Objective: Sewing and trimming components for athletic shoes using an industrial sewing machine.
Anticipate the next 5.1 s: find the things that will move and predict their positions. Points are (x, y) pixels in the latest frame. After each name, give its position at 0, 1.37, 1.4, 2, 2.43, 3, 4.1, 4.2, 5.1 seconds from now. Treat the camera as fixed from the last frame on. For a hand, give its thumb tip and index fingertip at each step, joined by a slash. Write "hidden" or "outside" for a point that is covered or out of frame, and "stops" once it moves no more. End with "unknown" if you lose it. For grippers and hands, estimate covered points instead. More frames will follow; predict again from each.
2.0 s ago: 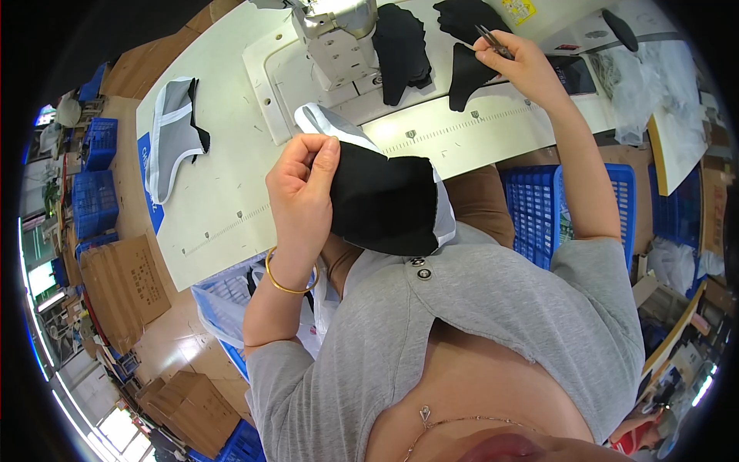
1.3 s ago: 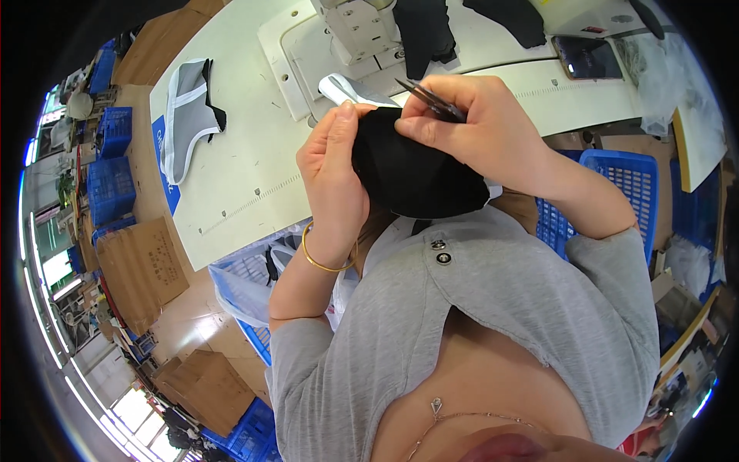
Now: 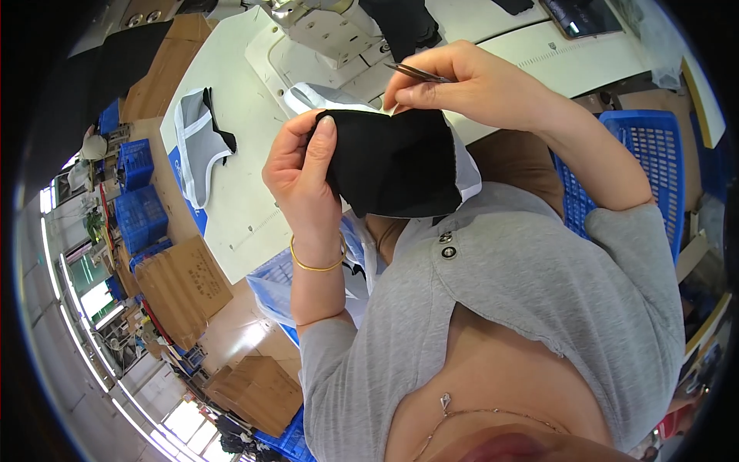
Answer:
grey and black shoe upper with white trim: (387, 156) (324, 109) (322, 111) (331, 116) (327, 124) (325, 113) (294, 91) (291, 90) (342, 225)
metal thread snips: (418, 74) outside outside (358, 23) (381, 25) (363, 4) outside outside (356, 173)
small black fabric panel: (375, 150) (273, 51) (272, 54) (276, 28) (255, 41) (233, 39) (229, 45) (222, 42) hidden
left hand: (324, 123)/(328, 112) (264, 10)/(255, 6) (263, 11)/(255, 7) (284, 85)/(258, 37) (306, 78)/(304, 40) (290, 56)/(287, 24) (228, 49)/(230, 37) (226, 42)/(226, 33) (324, 186)/(332, 160)
right hand: (400, 103)/(397, 107) (326, 25)/(334, 35) (326, 28)/(334, 37) (315, 36)/(345, 42) (343, 64)/(325, 53) (327, 37)/(309, 34) (313, 2)/outside (312, 8)/outside (354, 170)/(336, 154)

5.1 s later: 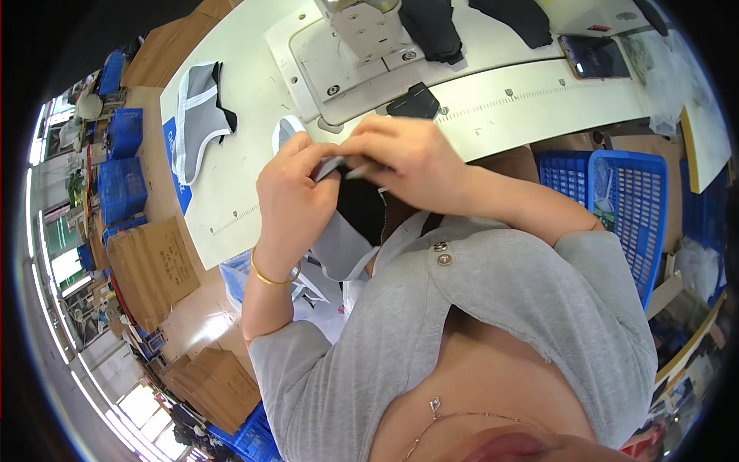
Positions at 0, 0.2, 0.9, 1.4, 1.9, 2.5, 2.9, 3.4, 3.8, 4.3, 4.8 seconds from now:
grey and black shoe upper with white trim: (341, 219) (334, 196) (322, 170) (341, 188) (347, 185) (355, 184) (352, 191) (349, 194) (349, 194) (318, 202) (259, 79)
metal thread snips: (365, 170) (391, 132) (507, 88) (389, 100) (391, 89) (383, 95) (416, 67) (425, 59) (421, 61) (414, 78) (406, 27)
small black fabric panel: hidden hidden (378, 163) (419, 175) (420, 164) (426, 160) (438, 157) (436, 151) (437, 152) (415, 187) (319, 145)
small black fabric panel: (413, 105) (413, 105) (448, 130) (360, 145) (369, 146) (382, 148) (387, 142) (384, 142) (384, 143) (364, 154) (317, 53)
left hand: (327, 178)/(340, 154) (320, 177)/(325, 166) (307, 128)/(300, 135) (301, 124)/(326, 132) (321, 121)/(335, 129) (351, 129)/(346, 129) (343, 133)/(340, 129) (351, 131)/(342, 123) (347, 131)/(340, 124) (316, 129)/(316, 118) (310, 4)/outside
right hand: (362, 167)/(350, 147) (372, 138)/(364, 128) (474, 125)/(463, 113) (381, 140)/(386, 126) (376, 121)/(381, 108) (385, 125)/(388, 109) (394, 99)/(397, 94) (391, 89)/(402, 89) (388, 93)/(402, 92) (386, 109)/(386, 103) (360, 52)/(365, 55)

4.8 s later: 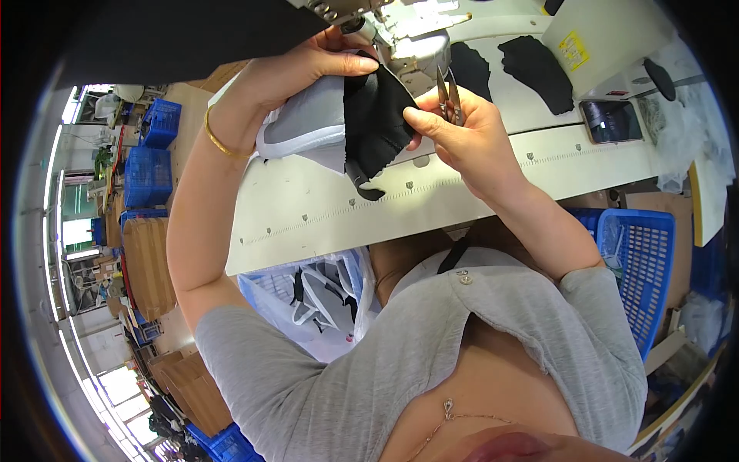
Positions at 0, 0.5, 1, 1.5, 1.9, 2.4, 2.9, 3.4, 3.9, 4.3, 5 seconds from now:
grey and black shoe upper with white trim: (323, 121) (330, 102) (327, 91) (310, 79) (315, 67) (314, 67) (314, 58) (315, 50) (317, 47) (332, 82) (329, 231)
metal thread snips: (449, 98) (463, 77) (456, 76) (429, 82) (445, 89) (450, 112) (443, 103) (431, 86) (423, 87) (428, 116) (357, 126)
small black fabric panel: (366, 188) (364, 190) (356, 170) (306, 129) hidden hidden hidden hidden hidden hidden hidden
small black fabric panel: (375, 110) (383, 85) (377, 79) (349, 77) (345, 56) (360, 60) (350, 50) (338, 44) (335, 42) (355, 70) (334, 167)
left hand: (375, 65)/(376, 56) (360, 28)/(356, 28) outside (223, 6)/outside (406, 119)/(403, 88) (392, 117)/(401, 91) (386, 97)/(397, 73) (375, 85)/(387, 56) (368, 81)/(379, 55) (349, 36)/(353, 31) (306, 180)/(292, 181)
right hand: (410, 115)/(413, 117) (419, 86)/(420, 88) (413, 86)/(414, 87) (387, 91)/(395, 95) (408, 99)/(404, 96) (417, 135)/(396, 100) (415, 127)/(390, 84) (406, 114)/(378, 72) (396, 113)/(369, 72) (401, 131)/(372, 113) (332, 165)/(339, 151)

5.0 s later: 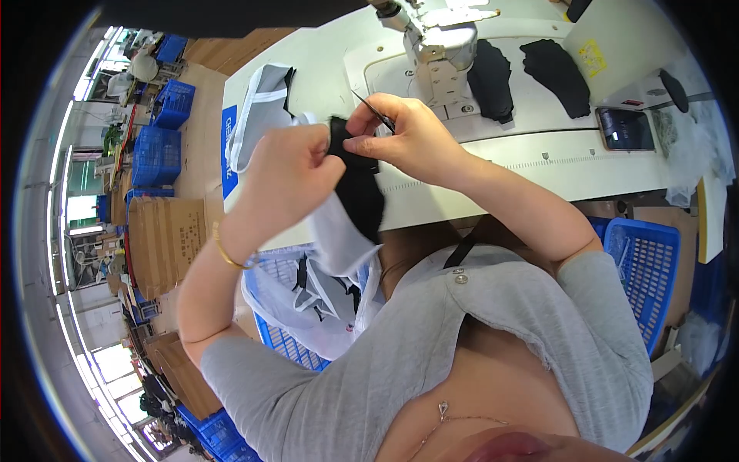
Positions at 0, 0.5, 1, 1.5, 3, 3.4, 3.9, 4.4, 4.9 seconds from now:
grey and black shoe upper with white trim: (341, 214) (409, 209) (427, 204) (448, 201) (420, 168) (412, 138) (393, 133) (429, 131) (435, 125)
metal thread snips: (375, 112) (422, 146) (455, 118) (459, 166) (487, 99) (494, 64) (481, 69) (487, 82) (484, 67)
small black fabric panel: (350, 150) (397, 152) (447, 128) (415, 189) (399, 113) (401, 80) (389, 73) (407, 53) (406, 48)
left hand: (322, 162)/(307, 161) (390, 164)/(391, 141) (403, 141)/(403, 137) (395, 139)/(402, 151) (390, 67)/(394, 60) (399, 37)/(387, 24) (386, 33)/(392, 23) (428, 120)/(427, 78) (419, 108)/(420, 70)
right hand: (349, 148)/(356, 136) (420, 163)/(404, 149) (430, 159)/(424, 142) (445, 178)/(427, 174) (443, 103)/(443, 108) (448, 67)/(445, 75) (439, 72)/(436, 81) (444, 81)/(437, 83) (441, 70)/(432, 74)

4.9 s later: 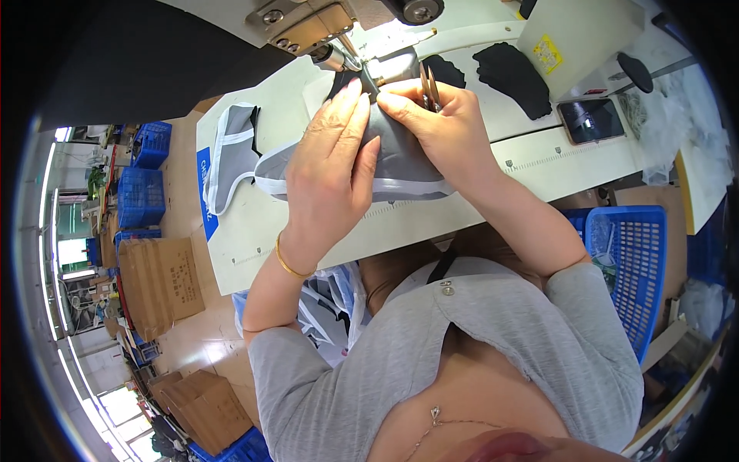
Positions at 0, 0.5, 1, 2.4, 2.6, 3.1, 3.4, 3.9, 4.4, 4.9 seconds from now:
grey and black shoe upper with white trim: (387, 156) (378, 143) (379, 137) (317, 191) (362, 203) (390, 241) (396, 236) (378, 246) stops
metal thread snips: (430, 89) (454, 88) (451, 81) (402, 195) (426, 172) (443, 159) (443, 164) (448, 197) (440, 187) (437, 200)
small black fabric panel: hidden hidden hidden (400, 212) (408, 199) (418, 187) (404, 163) (415, 221) (416, 222) (421, 226)
small black fabric panel: (350, 83) (350, 73) hidden (351, 157) hidden hidden hidden hidden hidden hidden
left hand: (370, 141)/(366, 103) (362, 123)/(354, 88) (358, 116)/(352, 83) (294, 179)/(302, 178) (349, 189)/(329, 171) (408, 213)/(410, 214) (404, 199)/(404, 192) (403, 203)/(403, 207) (404, 206)/(400, 202) (399, 209)/(396, 204)
right hand: (385, 101)/(378, 104) (408, 97)/(402, 98) (404, 92)/(398, 93) (402, 226)/(385, 200) (414, 189)/(417, 185) (422, 163)/(424, 178) (420, 192)/(423, 190) (439, 207)/(419, 208) (424, 199)/(428, 193) (439, 207)/(437, 196)

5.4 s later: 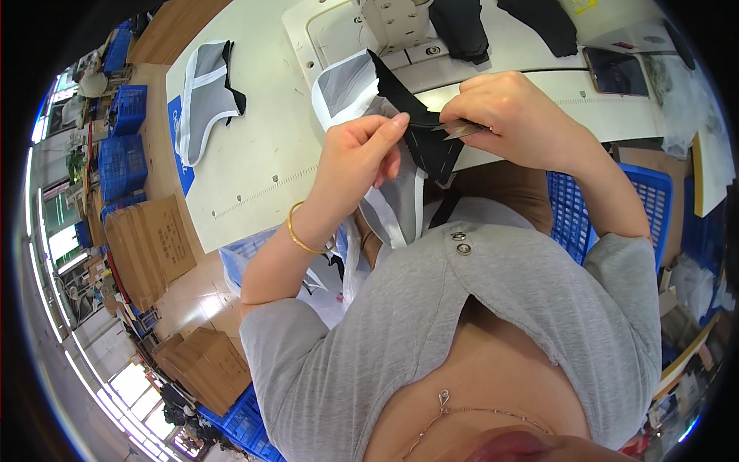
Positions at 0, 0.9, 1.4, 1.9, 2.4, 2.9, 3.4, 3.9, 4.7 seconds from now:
grey and black shoe upper with white trim: (387, 162) (389, 167) (257, 80) (260, 39) (192, 76) outside (227, 11) (231, 0) outside
metal thread snips: (460, 128) (462, 125) (443, 30) outside (396, 12) (439, 10) (437, 5) outside (423, 9)
small black fabric panel: (436, 152) (436, 153) (338, 61) (343, 19) (283, 41) (332, 3) (343, 0) outside outside
small black fabric panel: (393, 87) (394, 87) (334, 106) (336, 69) (278, 90) hidden hidden hidden hidden
left hand: (403, 120)/(409, 143) (404, 129)/(396, 122) (333, 4)/outside outside outside (294, 4)/(265, 10) outside (371, 26)/outside outside
right hand: (459, 130)/(458, 120) (460, 130)/(461, 120) (388, 35)/(383, 45) outside/(395, 7) (337, 25)/(333, 30) (381, 14)/(382, 25) (384, 11)/(378, 21) (384, 2)/(373, 11) (383, 12)/(356, 10)

